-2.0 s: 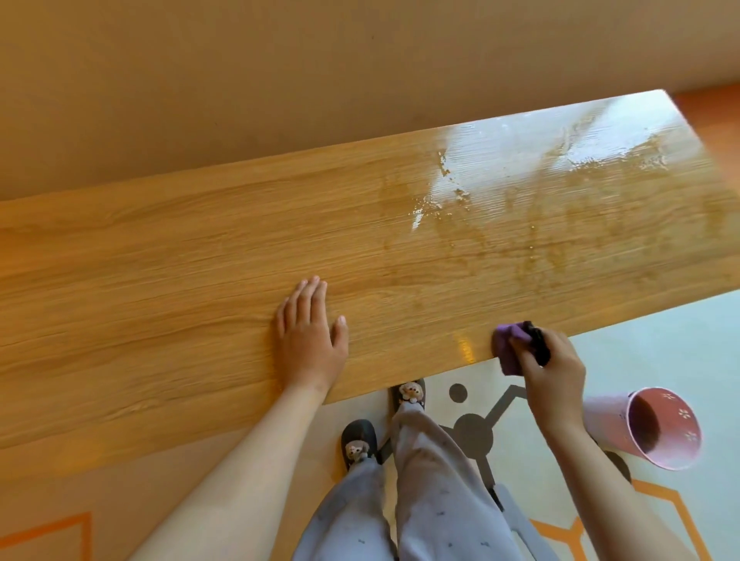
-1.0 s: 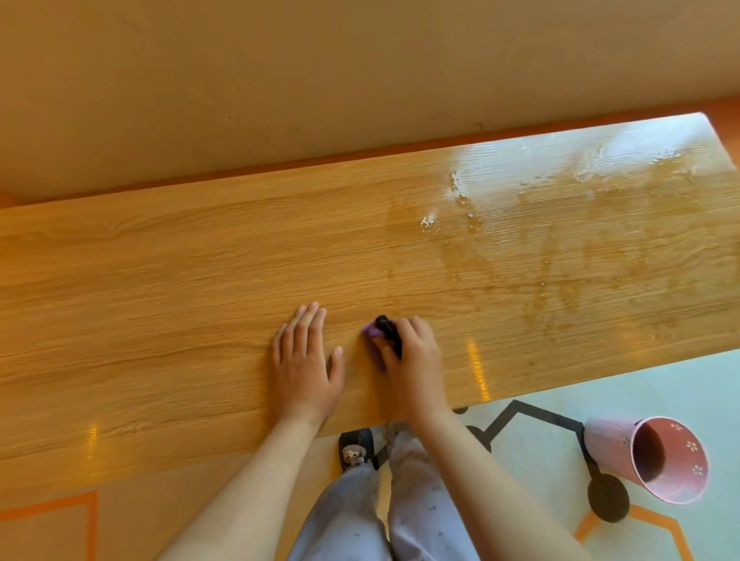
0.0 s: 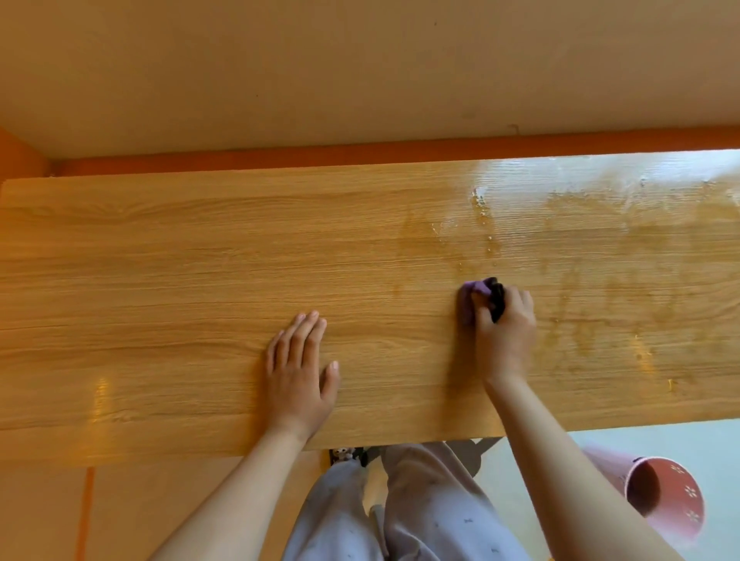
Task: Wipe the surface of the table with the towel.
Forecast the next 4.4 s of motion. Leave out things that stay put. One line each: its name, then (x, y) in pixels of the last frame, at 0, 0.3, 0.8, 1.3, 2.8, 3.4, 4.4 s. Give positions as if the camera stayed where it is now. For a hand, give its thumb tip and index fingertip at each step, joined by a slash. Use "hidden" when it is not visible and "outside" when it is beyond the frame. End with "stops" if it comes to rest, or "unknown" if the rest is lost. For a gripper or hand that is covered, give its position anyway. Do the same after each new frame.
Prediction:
purple towel with black trim: (481, 298) (399, 290) (392, 269) (428, 243) (452, 161) (492, 168) (524, 371)
left hand: (332, 360)/(322, 321) (338, 337)/(323, 307) (360, 282)/(348, 251) (361, 282)/(349, 251) (386, 272)/(369, 244) (430, 284)/(410, 253) (441, 289)/(411, 253)
right hand: (483, 303)/(489, 297) (397, 286)/(402, 284) (392, 268)/(393, 262) (427, 240)/(432, 233) (454, 153)/(454, 153) (489, 164)/(493, 164) (520, 369)/(526, 362)

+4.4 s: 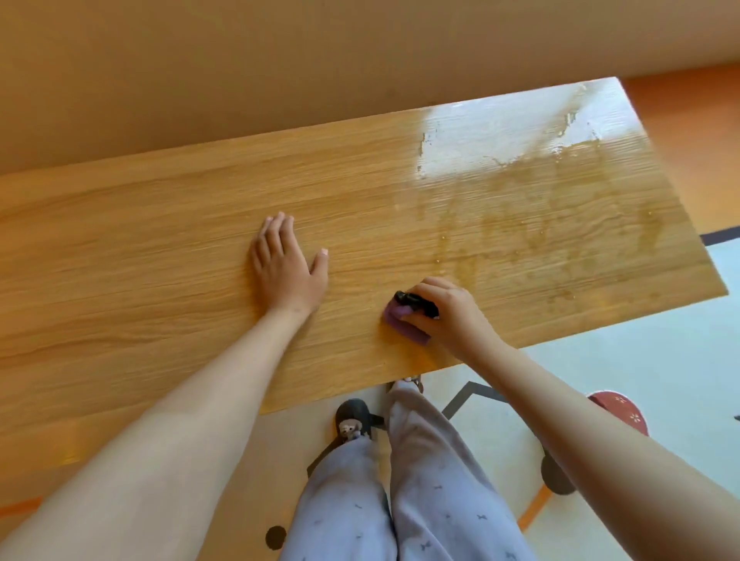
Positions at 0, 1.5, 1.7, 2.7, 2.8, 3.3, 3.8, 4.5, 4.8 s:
purple towel with black trim: (408, 315) (460, 301) (454, 306) (515, 256) (464, 265) (505, 226) (477, 192) (479, 159) (405, 172)
left hand: (321, 250)/(287, 219) (352, 252)/(330, 218) (351, 253)/(331, 220) (352, 251)/(331, 218) (352, 251)/(331, 218) (352, 251)/(331, 222) (352, 253)/(331, 221) (350, 187)/(330, 167) (352, 181)/(335, 159)
right hand: (403, 313)/(409, 305) (456, 285)/(465, 284) (441, 304)/(463, 302) (505, 254)/(519, 252) (451, 262)/(466, 259) (496, 226)/(510, 222) (467, 190)/(479, 186) (468, 158)/(481, 156) (397, 171)/(408, 168)

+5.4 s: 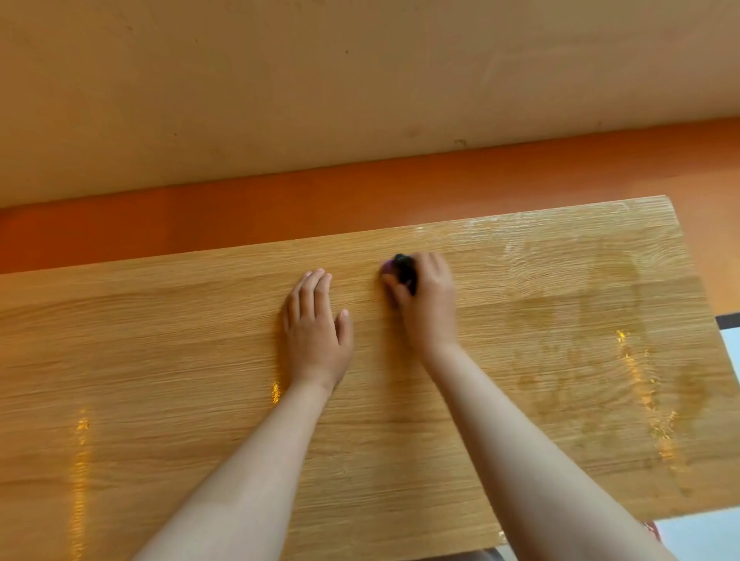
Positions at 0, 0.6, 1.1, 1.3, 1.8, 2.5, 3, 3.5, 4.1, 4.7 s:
purple towel with black trim: (398, 275) (388, 240) (515, 216) (514, 214) (502, 276) (542, 473) (699, 509) (605, 483) (533, 456) (544, 404)
left hand: (341, 310)/(325, 279) (341, 311)/(325, 279) (343, 310)/(325, 280) (364, 315)/(344, 285) (443, 397)/(415, 363) stops
right hand: (390, 275)/(404, 271) (381, 241)/(394, 236) (506, 217)/(517, 210) (504, 215)/(509, 204) (498, 285)/(488, 263) (530, 477)/(531, 454) (686, 501)/(698, 490) (594, 479)/(605, 465) (525, 454)/(534, 439) (535, 405)/(546, 394)

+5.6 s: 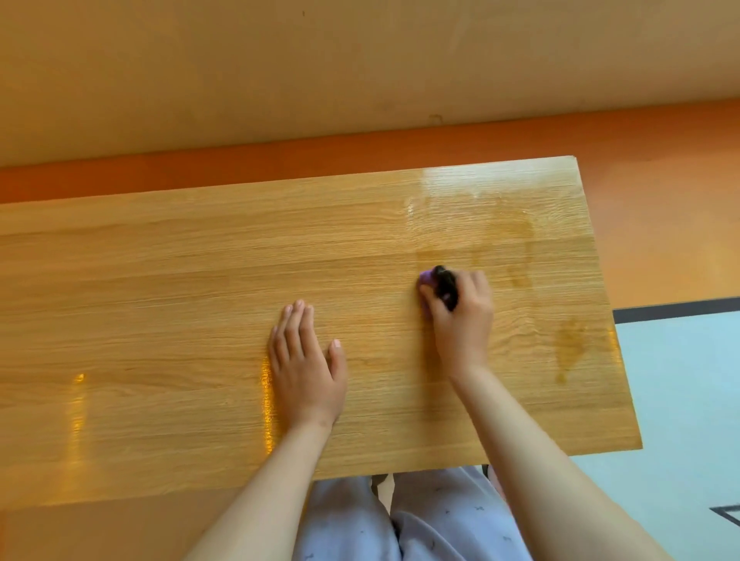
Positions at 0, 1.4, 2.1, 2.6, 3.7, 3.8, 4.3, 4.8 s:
purple towel with black trim: (437, 289) (425, 204) (485, 166) (434, 175) (538, 190) (549, 180) (515, 282) (530, 305)
left hand: (330, 340)/(304, 308) (330, 339)/(304, 306) (333, 339)/(305, 308) (416, 329)/(395, 294) (415, 331)/(394, 296) (415, 331)/(394, 296) (416, 332)/(395, 296) (364, 375)/(350, 334)
right hand: (425, 287)/(438, 278) (418, 203)/(428, 198) (478, 163)/(491, 157) (428, 177)/(434, 161) (530, 197)/(535, 184) (540, 188)/(546, 174) (505, 290)/(505, 268) (515, 307)/(522, 296)

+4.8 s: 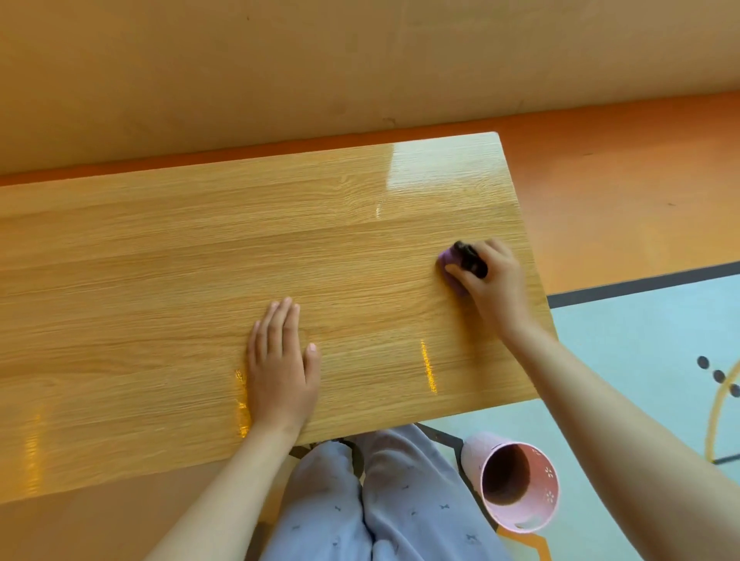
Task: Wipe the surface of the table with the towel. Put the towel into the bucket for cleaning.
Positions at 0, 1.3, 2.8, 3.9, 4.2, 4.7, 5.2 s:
purple towel with black trim: (461, 264) (454, 316) (499, 158) (335, 374) (282, 329) (282, 421) (591, 518)
left hand: (307, 343)/(292, 305) (388, 372)/(374, 331) (389, 371)/(373, 331) (242, 403)/(217, 366) (238, 405)/(220, 364) (231, 406)/(216, 365) (519, 533)/(533, 463)
right hand: (448, 267)/(454, 257) (446, 320)/(448, 308) (494, 162)/(497, 154) (326, 376)/(338, 367) (273, 336)/(284, 321) (273, 424)/(283, 398) (612, 512)/(583, 452)

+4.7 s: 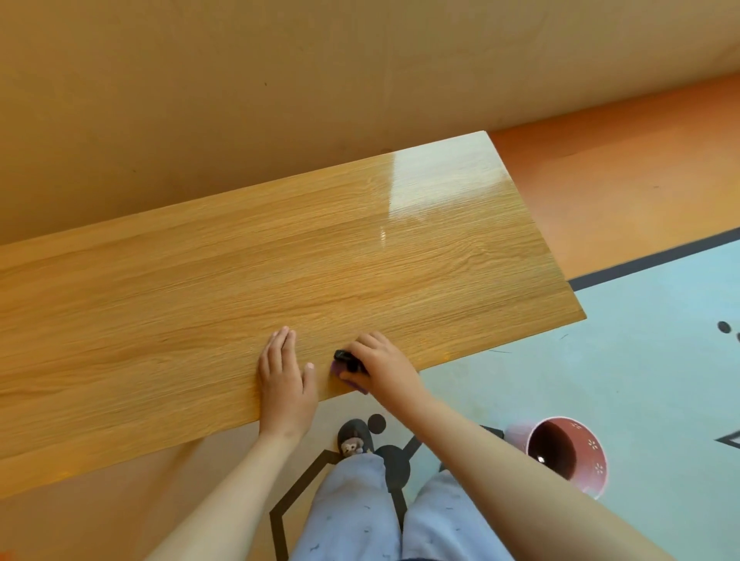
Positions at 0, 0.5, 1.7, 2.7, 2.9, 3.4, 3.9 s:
purple towel with black trim: (349, 368) (601, 342) (701, 282) outside (675, 474) (550, 443) (535, 426)
left hand: (305, 363)/(289, 332) (552, 364)/(551, 309) (720, 291)/(704, 266) outside (689, 475)/(677, 447) (549, 424)/(548, 426) (541, 413)/(539, 415)
right hand: (343, 369)/(347, 350) (610, 324)/(587, 303) outside/(731, 251) outside (690, 487)/(692, 470) (559, 448)/(568, 441) (543, 426)/(546, 424)

